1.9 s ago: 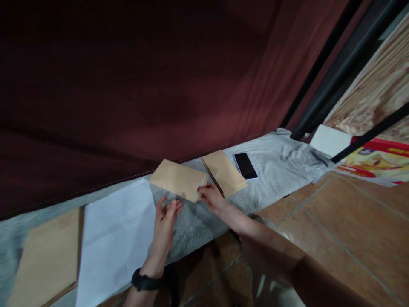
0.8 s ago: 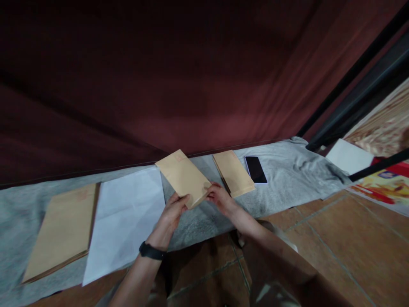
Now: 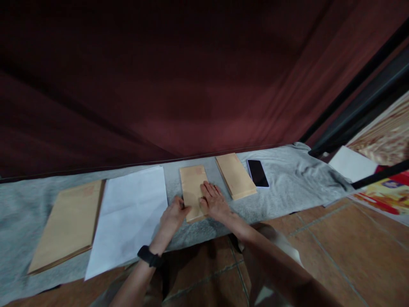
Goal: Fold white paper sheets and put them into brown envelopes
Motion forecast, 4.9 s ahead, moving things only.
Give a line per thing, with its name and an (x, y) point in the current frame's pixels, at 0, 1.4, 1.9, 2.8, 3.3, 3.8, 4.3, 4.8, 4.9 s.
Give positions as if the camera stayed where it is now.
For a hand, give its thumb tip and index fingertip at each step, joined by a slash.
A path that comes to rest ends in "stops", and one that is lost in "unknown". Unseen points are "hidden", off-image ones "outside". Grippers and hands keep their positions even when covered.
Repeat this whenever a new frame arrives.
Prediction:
left hand: (189, 206)/(185, 205) (208, 201)/(210, 188) (197, 221)/(200, 203) (189, 219)/(197, 206) (195, 208)/(199, 198) (200, 193)/(202, 183) (203, 183)/(206, 173) (206, 201)/(208, 189) (205, 206)/(208, 194)
right hand: (202, 200)/(202, 186) (212, 193)/(206, 188) (208, 203)/(201, 195) (207, 207)/(201, 197) (202, 211)/(198, 197) (205, 207)/(198, 198) (210, 203)/(203, 205) (212, 202)/(207, 205) (211, 204)/(207, 207)

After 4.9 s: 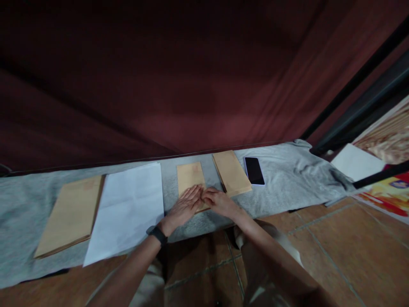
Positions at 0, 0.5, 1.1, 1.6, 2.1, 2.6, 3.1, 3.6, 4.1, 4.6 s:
brown paper envelope: (192, 187) (192, 185) (193, 186) (192, 186) (192, 186) (192, 185) (202, 165) (190, 181) (192, 185) (193, 187)
left hand: (200, 202)/(203, 190) (196, 212)/(202, 198) (189, 209)/(192, 193) (188, 209)/(186, 194) (188, 208)/(182, 192) (192, 204)/(179, 189) (193, 197)/(191, 188) (192, 202)/(190, 197) (191, 207)/(188, 200) (191, 207)/(183, 203)
right hand: (205, 200)/(201, 203) (204, 210)/(199, 204) (192, 226)/(190, 210) (197, 231)/(201, 208) (200, 220)/(205, 205) (202, 214)/(203, 202) (209, 187)/(206, 190) (193, 205)/(193, 210) (198, 204)/(192, 195) (194, 222)/(191, 203)

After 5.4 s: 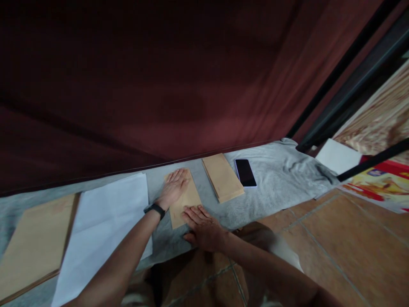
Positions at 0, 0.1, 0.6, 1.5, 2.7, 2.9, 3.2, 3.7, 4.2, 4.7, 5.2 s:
brown paper envelope: (183, 197) (183, 197) (183, 197) (184, 197) (182, 196) (182, 197) (182, 196) (182, 193) (164, 186) (175, 187) (176, 190)
left hand: (187, 181)/(187, 172) (188, 180)/(188, 171) (193, 193)/(195, 181) (202, 234)/(204, 213) (191, 188)/(190, 177) (189, 182)/(186, 173) (182, 188)/(176, 180) (195, 214)/(185, 194) (152, 201)/(162, 190) (171, 200)/(171, 199) (172, 210)/(171, 213)
right hand: (183, 239)/(182, 216) (184, 239)/(182, 216) (192, 240)/(183, 228) (199, 200)/(192, 198) (197, 213)/(193, 200) (197, 213)/(193, 201) (198, 209)/(196, 196) (195, 197)/(190, 198) (179, 201)/(180, 200) (183, 208)/(182, 199) (185, 209)/(185, 204)

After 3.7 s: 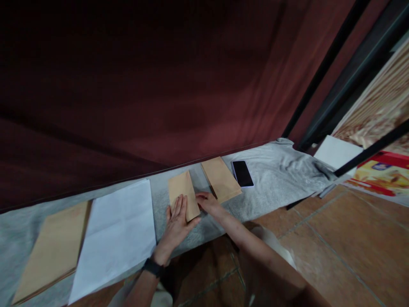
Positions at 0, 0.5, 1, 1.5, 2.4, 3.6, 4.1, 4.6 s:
brown paper envelope: (183, 196) (167, 190) (176, 190) (177, 193) (185, 178) (184, 191) (184, 189) (191, 183)
left hand: (196, 215)/(186, 196) (156, 204)/(164, 194) (172, 202)/(172, 202) (173, 211)/(173, 215) (180, 202)/(182, 197) (186, 212)/(175, 196) (185, 210)/(180, 197) (194, 204)/(184, 193)
right hand: (195, 199)/(191, 200) (180, 202)/(181, 202) (183, 208)/(183, 201) (185, 210)/(186, 206) (196, 193)/(192, 193) (198, 205)/(203, 205) (200, 202)/(203, 200) (213, 194)/(210, 194)

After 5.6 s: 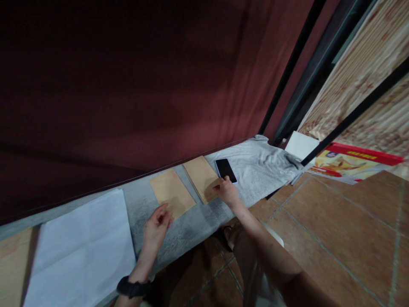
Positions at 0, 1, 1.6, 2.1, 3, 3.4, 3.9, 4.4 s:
brown paper envelope: (172, 194) (172, 194) (172, 194) (172, 194) (172, 194) (173, 195) (171, 193) (164, 185)
left hand: (172, 211)/(169, 205) (204, 195)/(201, 200) (202, 197)/(202, 201) (204, 197)/(204, 203) (195, 192)/(195, 182) (163, 211)/(157, 207) (169, 211)/(165, 204) (158, 209)/(156, 207)
right hand: (217, 188)/(219, 184) (219, 185)/(217, 187) (217, 188)/(217, 189) (217, 192)/(217, 189) (217, 190)/(216, 188) (194, 202)/(191, 201) (188, 207)/(188, 202) (177, 204)/(180, 204)

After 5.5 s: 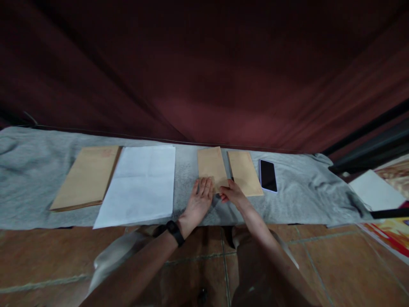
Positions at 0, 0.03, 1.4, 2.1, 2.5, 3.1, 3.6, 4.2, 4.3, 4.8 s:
left hand: (205, 195)/(213, 184) (205, 195)/(213, 183) (199, 197)/(206, 188) (199, 196)/(206, 187) (200, 194)/(206, 185) (199, 193)/(206, 184) (197, 195)/(205, 186) (202, 193)/(208, 183) (207, 187)/(211, 176) (219, 174)/(220, 165)
right hand: (219, 190)/(221, 187) (219, 190)/(221, 187) (214, 192)/(211, 181) (205, 199)/(206, 184) (205, 197)/(206, 183) (205, 196)/(206, 182) (205, 196)/(205, 183) (208, 201)/(208, 188) stops

